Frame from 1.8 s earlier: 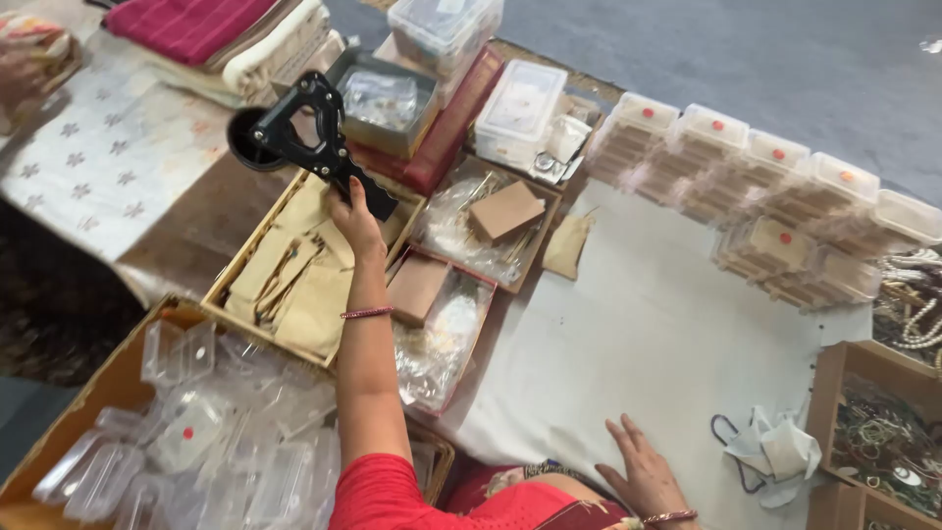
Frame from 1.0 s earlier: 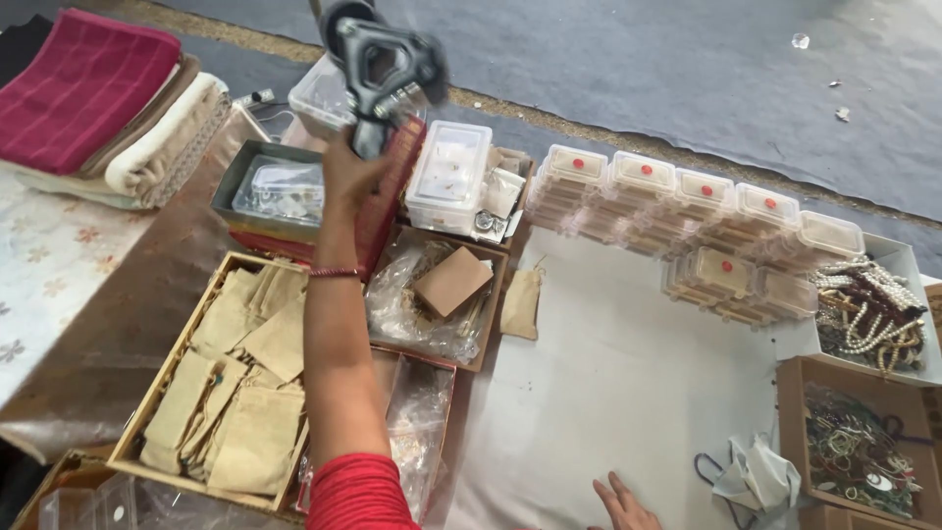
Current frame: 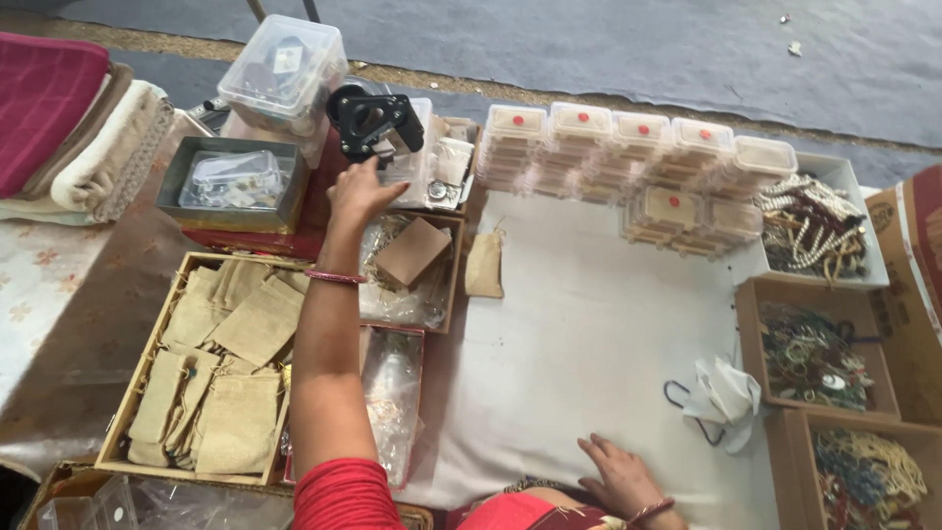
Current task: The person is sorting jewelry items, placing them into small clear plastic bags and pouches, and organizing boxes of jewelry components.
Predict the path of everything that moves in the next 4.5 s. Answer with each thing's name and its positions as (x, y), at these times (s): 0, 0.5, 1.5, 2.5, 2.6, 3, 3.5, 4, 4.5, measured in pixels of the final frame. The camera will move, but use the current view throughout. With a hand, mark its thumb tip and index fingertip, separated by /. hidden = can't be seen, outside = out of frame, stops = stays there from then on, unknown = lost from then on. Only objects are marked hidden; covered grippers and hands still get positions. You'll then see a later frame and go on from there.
black tape dispenser: (368, 124) (406, 181) stops
dark beaded necklace: hidden hidden hidden (716, 351) (661, 354) (589, 368) (589, 355) (628, 354) (543, 350)
white wiping cloth: (721, 397) (721, 397) (721, 397) (721, 397) (721, 397) (708, 391) (649, 380) (669, 385) (572, 346)
left hand: (409, 186)/(374, 157) (600, 360)/(587, 317) (595, 384)/(567, 352) (540, 398)/(515, 364) (527, 397)/(502, 364) (523, 396)/(504, 363) (577, 353)/(582, 340) (649, 353)/(645, 340) (518, 350)/(513, 346)
right hand: (585, 482)/(583, 438) (660, 433)/(661, 390) (801, 339)/(787, 328) (754, 328)/(758, 319) (725, 328)/(725, 322) (701, 365)/(713, 360) (650, 394)/(657, 382) (675, 405)/(675, 380) (585, 361)/(573, 338)

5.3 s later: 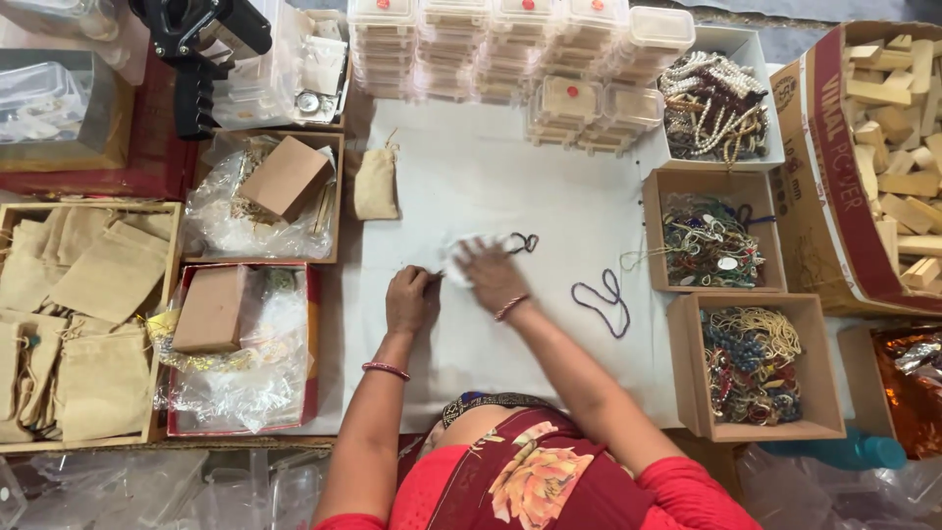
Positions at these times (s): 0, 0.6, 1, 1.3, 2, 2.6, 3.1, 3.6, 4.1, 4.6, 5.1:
dark beaded necklace: (515, 246) (506, 255) (482, 254) (498, 247) (481, 259) (465, 261) (508, 250) (488, 257) (484, 256) (504, 252) (483, 256)
white wiping cloth: (465, 259) (462, 261) (554, 232) (462, 267) (519, 254) (492, 254) (461, 242) (555, 229) (528, 237) (463, 249) (507, 227)
left hand: (435, 282)/(432, 279) (432, 283)/(432, 276) (433, 283)/(433, 273) (436, 288)/(434, 271) (437, 289)/(436, 268) (438, 293)/(428, 264) stops
right hand: (476, 281)/(456, 254) (467, 285)/(441, 264) (555, 249)/(553, 223) (474, 287)/(453, 267) (526, 269)/(503, 247) (477, 280)/(473, 252) (466, 260)/(450, 236) (546, 251)/(539, 220) (530, 263)/(513, 239) (468, 280)/(443, 259) (511, 248)/(501, 238)

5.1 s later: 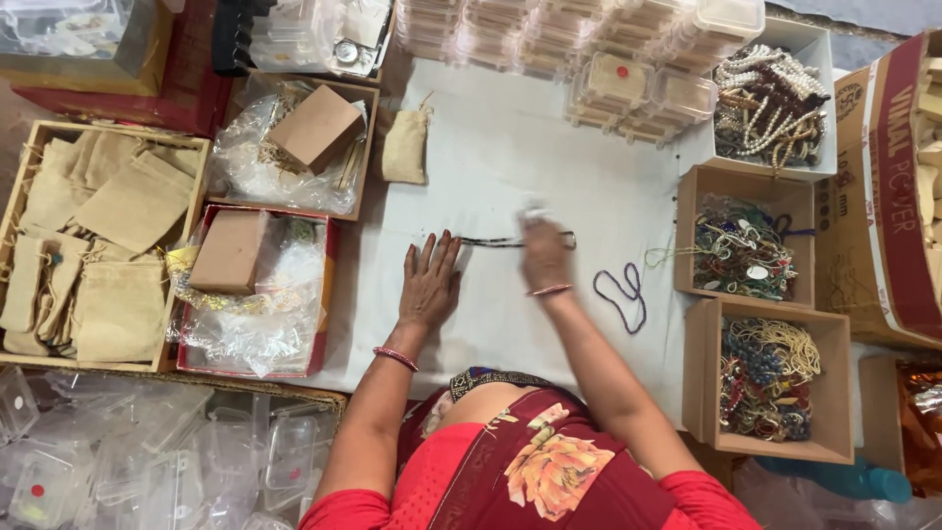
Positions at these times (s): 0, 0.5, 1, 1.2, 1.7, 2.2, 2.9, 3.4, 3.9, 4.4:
dark beaded necklace: (509, 241) (514, 241) (488, 242) (513, 241) (487, 259) (533, 247) (559, 256) (506, 271) (505, 265) (497, 262)
white wiping cloth: (534, 216) (583, 234) (519, 238) (569, 238) (519, 242) (501, 252) (518, 249) (566, 246) (574, 242) (554, 242)
left hand: (457, 273)/(454, 236) (457, 276)/(456, 239) (455, 275)/(453, 240) (456, 274)/(456, 243) (457, 271)/(456, 266) (458, 273)/(462, 265) (491, 277)/(488, 268) (462, 274)/(454, 262) (458, 274)/(448, 265) (459, 274)/(452, 275)
right hand: (535, 238)/(527, 226) (579, 259)/(567, 231) (524, 264)/(504, 240) (573, 259)/(558, 234) (517, 268)/(499, 245) (505, 272)/(476, 257) (521, 271)/(501, 253) (561, 257)/(549, 243) (567, 260)/(554, 233) (560, 268)/(540, 242)

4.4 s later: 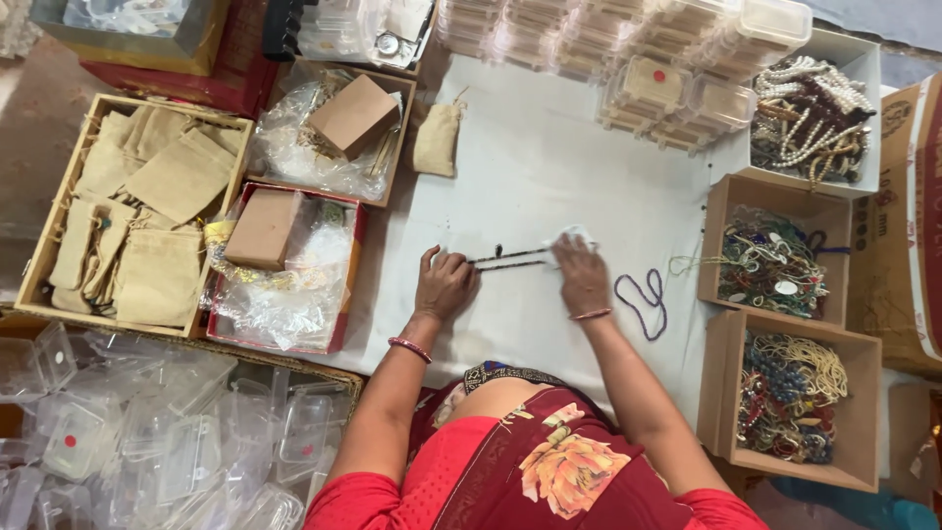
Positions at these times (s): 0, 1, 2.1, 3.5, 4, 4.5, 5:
dark beaded necklace: (512, 259) (549, 252) (511, 258) (513, 265) (518, 263) (512, 264) (530, 271)
white wiping cloth: (570, 243) (506, 249) (566, 243) (543, 239) (584, 247) (542, 260) (590, 271)
right hand: (575, 269)/(556, 242) (495, 272)/(489, 248) (560, 264)/(555, 235) (535, 252)/(530, 231) (584, 265)/(576, 235) (555, 276)/(536, 251) (596, 293)/(576, 272)

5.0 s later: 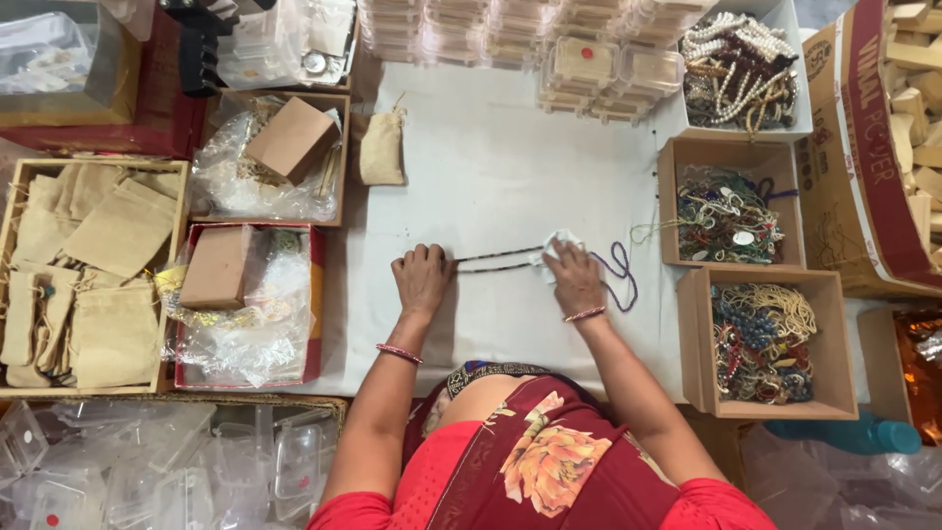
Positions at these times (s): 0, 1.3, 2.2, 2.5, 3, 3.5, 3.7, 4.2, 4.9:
dark beaded necklace: (500, 261) (497, 246) (522, 230) (508, 243) (504, 248) (535, 239) (501, 250) (530, 240) (537, 239)
white wiping cloth: (559, 250) (548, 225) (479, 238) (556, 217) (532, 228) (492, 249) (548, 227) (490, 251) (497, 246)
left hand: (453, 263)/(440, 261) (465, 273)/(471, 262) (463, 264)/(460, 260) (460, 270)/(467, 260) (454, 273)/(464, 254) (462, 271)/(460, 262) stops
right hand: (568, 272)/(546, 254) (559, 246)/(541, 220) (489, 263)/(465, 245) (565, 233)/(549, 208) (538, 244)/(523, 219) (507, 275)/(480, 250) (552, 248)/(542, 219) (498, 272)/(482, 261) (503, 268)/(484, 246)

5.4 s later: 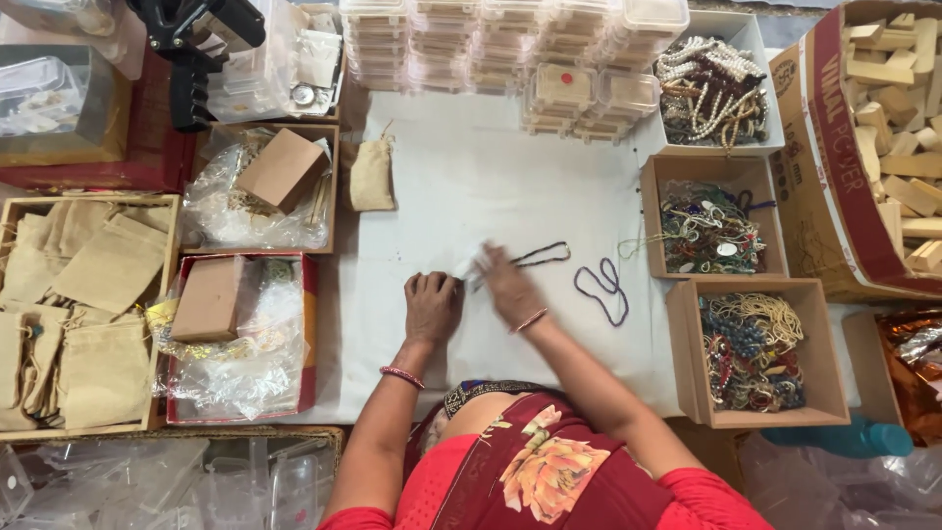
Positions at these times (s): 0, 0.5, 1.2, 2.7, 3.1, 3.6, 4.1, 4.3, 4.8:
dark beaded necklace: (527, 259) (514, 266) (499, 281) (485, 284) (487, 292) (484, 272) (486, 284) (496, 283) (497, 281)
white wiping cloth: (480, 266) (571, 230) (602, 240) stops
left hand: (457, 291)/(455, 284) (459, 290)/(457, 283) (481, 286)/(482, 286) (472, 269)/(480, 271) (483, 275)/(484, 282) (479, 272)/(485, 263) (493, 291)/(491, 284) (490, 279)/(493, 277) (501, 287)/(497, 280)
right hand: (497, 278)/(477, 258) (594, 248)/(569, 221) (493, 273)/(496, 266) (496, 278)/(499, 289) (492, 290)/(492, 282) (497, 293)/(502, 285) (502, 284)/(508, 278) (506, 280)/(499, 272) (515, 271)/(502, 264)

